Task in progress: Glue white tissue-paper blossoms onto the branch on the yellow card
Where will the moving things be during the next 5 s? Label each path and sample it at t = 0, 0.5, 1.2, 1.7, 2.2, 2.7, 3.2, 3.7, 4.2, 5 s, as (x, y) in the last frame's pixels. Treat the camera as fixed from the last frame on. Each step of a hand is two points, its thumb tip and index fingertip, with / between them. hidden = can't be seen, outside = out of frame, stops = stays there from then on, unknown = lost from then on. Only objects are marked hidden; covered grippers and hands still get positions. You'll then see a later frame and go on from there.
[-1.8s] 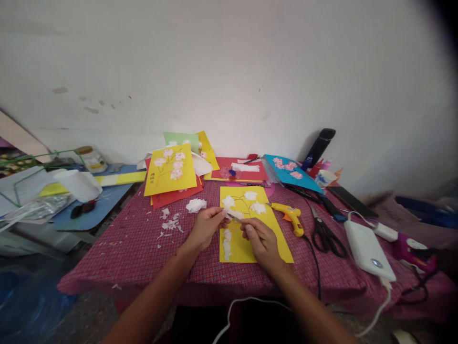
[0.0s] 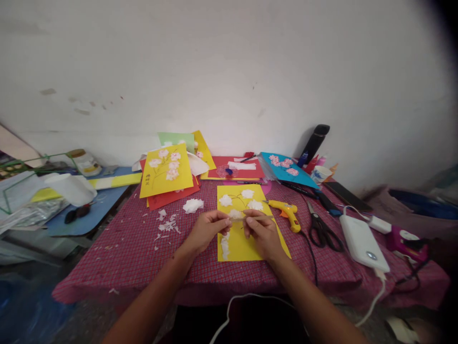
white tissue-paper petal: (236, 215) (237, 215) (236, 215) (236, 215) (235, 215) (235, 215) (235, 214) (226, 216) (224, 233) (225, 233)
left hand: (231, 221)/(230, 222) (231, 219)/(231, 219) (231, 221)/(232, 220) (233, 223)/(232, 223) (228, 219)/(229, 218) (228, 221)/(230, 220) (232, 222)/(233, 221) (223, 215)/(225, 213) (218, 232)/(228, 231) (207, 216)/(213, 214)
right hand: (247, 218)/(244, 215) (250, 214)/(247, 221) (250, 217)/(248, 214) (250, 215)/(247, 214) (249, 217)/(246, 215) (249, 217)/(245, 216) (249, 214)/(246, 220) (257, 210)/(255, 215) stops

